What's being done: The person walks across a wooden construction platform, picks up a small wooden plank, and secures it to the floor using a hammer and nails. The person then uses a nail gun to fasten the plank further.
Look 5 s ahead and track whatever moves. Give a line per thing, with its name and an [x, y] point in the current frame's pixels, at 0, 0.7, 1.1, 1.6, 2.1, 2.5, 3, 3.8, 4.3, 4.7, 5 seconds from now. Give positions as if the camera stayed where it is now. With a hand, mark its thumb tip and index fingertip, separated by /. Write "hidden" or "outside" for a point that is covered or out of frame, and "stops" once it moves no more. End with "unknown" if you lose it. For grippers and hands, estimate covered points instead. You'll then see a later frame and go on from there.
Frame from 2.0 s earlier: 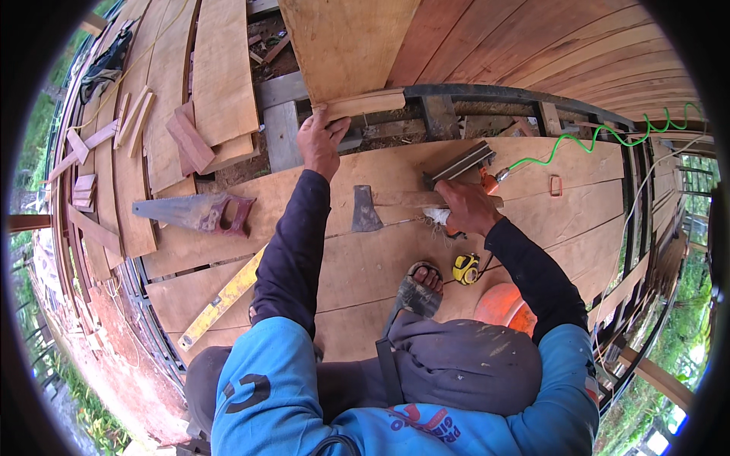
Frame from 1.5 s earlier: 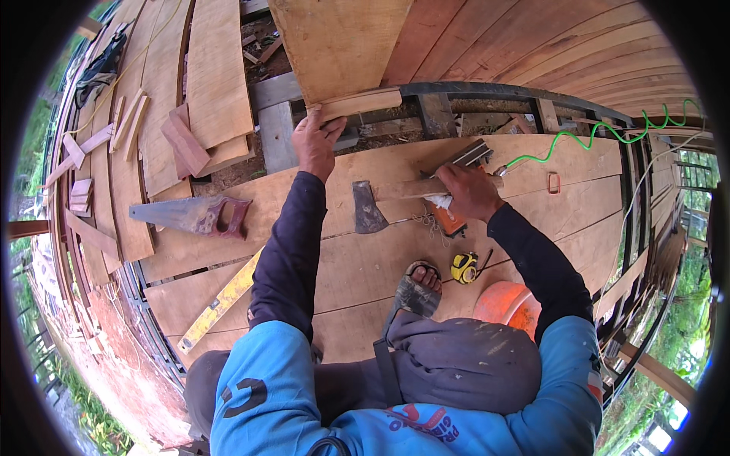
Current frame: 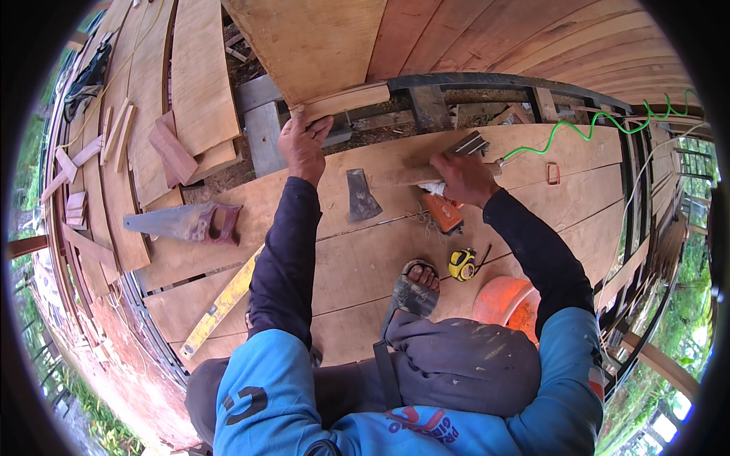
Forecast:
hatchet with wooden handle: [406, 176] [402, 170] [406, 160] [412, 164] [413, 125] [412, 128] [405, 186] [405, 159] [412, 145] [410, 154] [408, 123]
right hand: [448, 181]/[441, 167] [442, 164]/[436, 151] [443, 134]/[436, 124] [443, 138]/[438, 131] [448, 135]/[441, 126] [446, 138]/[442, 130] [438, 159]/[434, 154] [448, 149]/[439, 138] [457, 145]/[446, 130] [452, 151]/[441, 139] [443, 126]/[437, 116]

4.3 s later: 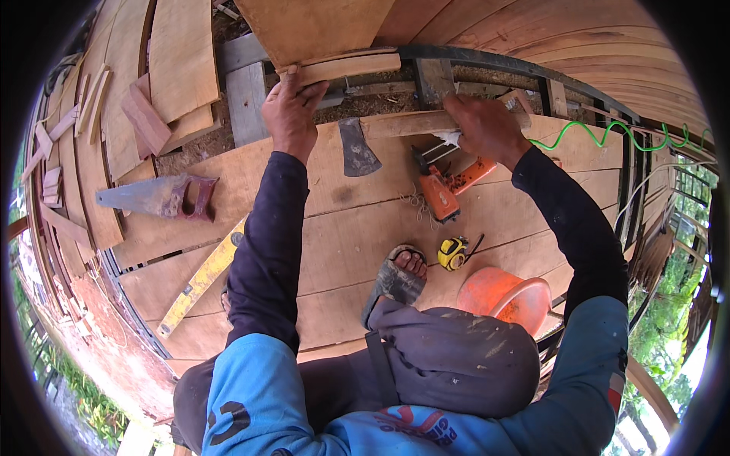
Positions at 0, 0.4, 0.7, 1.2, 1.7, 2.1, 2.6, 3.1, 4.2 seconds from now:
hatchet with wooden handle: [415, 122] [413, 131] [415, 97] [412, 132] [420, 201] [417, 204] [417, 167] [415, 94] [417, 167]
right hand: [466, 128]/[456, 111] [460, 134]/[450, 120] [454, 106]/[449, 94] [461, 124]/[453, 113] [447, 155]/[440, 148] [450, 158]/[439, 150] [454, 131]/[453, 121] [459, 112]/[455, 102] [446, 183]/[449, 167]

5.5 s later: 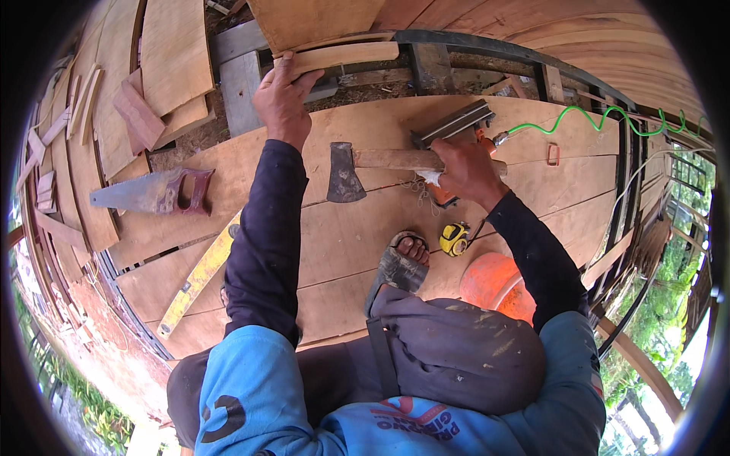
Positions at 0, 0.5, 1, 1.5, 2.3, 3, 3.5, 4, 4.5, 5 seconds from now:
hatchet with wooden handle: [401, 160] [409, 140] [422, 119] [423, 120] [411, 128] [415, 75] [408, 141] [405, 112] [400, 112] [403, 144]
right hand: [442, 169]/[442, 156] [441, 157]/[447, 140] [466, 137]/[463, 120] [466, 138]/[463, 124] [450, 108]/[447, 100] [458, 94]/[451, 80] [456, 125]/[448, 115] [456, 99]/[448, 87] [450, 109]/[448, 97] [424, 170]/[439, 155]

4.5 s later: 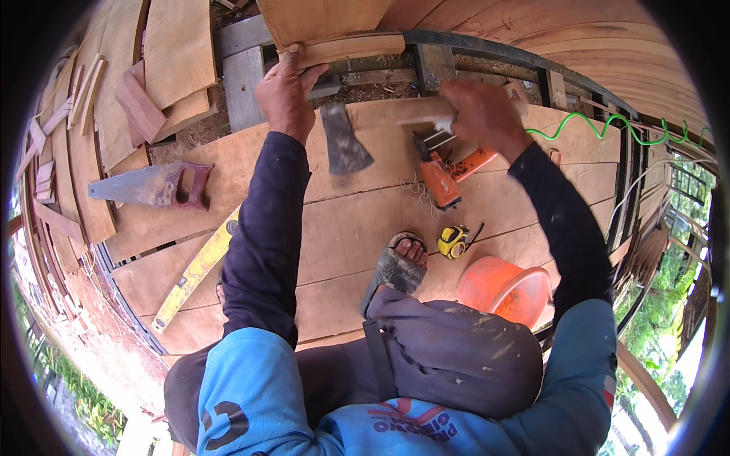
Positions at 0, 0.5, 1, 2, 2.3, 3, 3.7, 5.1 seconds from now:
hatchet with wooden handle: [404, 112] [405, 145] [419, 91] [406, 114] [429, 65] [425, 62] [421, 113] [416, 197]
right hand: [454, 111]/[452, 99] [425, 171]/[441, 157] [463, 110]/[462, 95] [455, 111]/[450, 98] [473, 96]/[467, 83] [467, 105]/[458, 88] [465, 102]/[456, 89] [442, 153]/[423, 146]

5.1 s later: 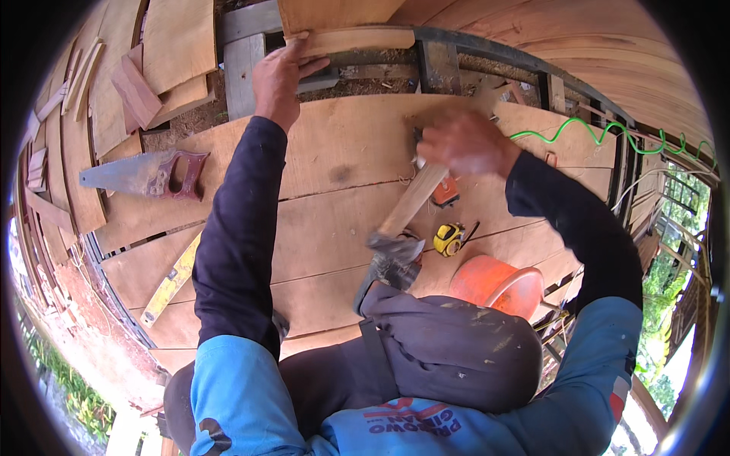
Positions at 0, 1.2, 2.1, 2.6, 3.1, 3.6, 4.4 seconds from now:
hatchet with wooden handle: [416, 194] [419, 160] [358, 213] [341, 214] [338, 213] [413, 142] [396, 102]
small light wooden strip: [352, 40] [353, 38] [351, 36] [341, 39] [344, 39] [343, 37] [337, 37]
left hand: [302, 37]/[310, 38] [305, 36]/[310, 37] [301, 44]/[307, 33] [283, 39]/[296, 47] [287, 40]/[295, 51] stops
right hand: [445, 150]/[426, 143] [444, 117]/[436, 103] [396, 209]/[399, 198] [371, 225]/[371, 209] [370, 224]/[370, 208] [396, 181]/[401, 167] [390, 140]/[405, 133]

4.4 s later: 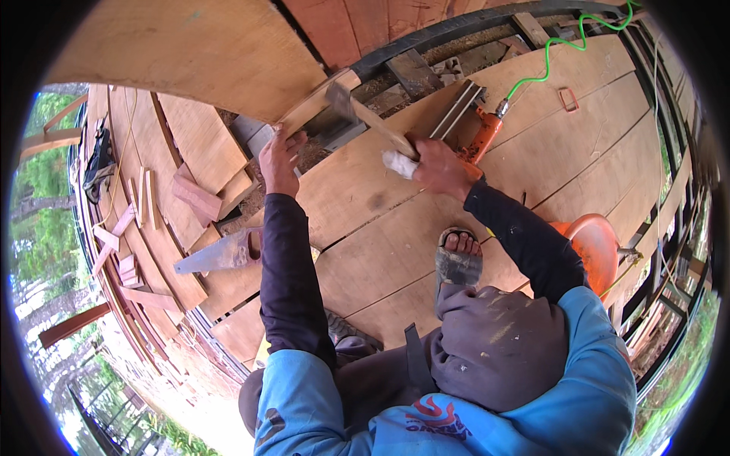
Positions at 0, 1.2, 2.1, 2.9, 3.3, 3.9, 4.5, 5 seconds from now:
hatchet with wooden handle: [381, 128] [386, 89] [383, 102] [388, 232] [408, 248] [404, 246] [406, 247] [388, 221]
right hand: [391, 159]/[405, 147] [414, 79]/[415, 71] [423, 94]/[416, 88] [426, 224]/[422, 214] [439, 244]/[435, 232] [428, 245]/[428, 227] [425, 248]/[428, 228] [403, 241]/[411, 216]

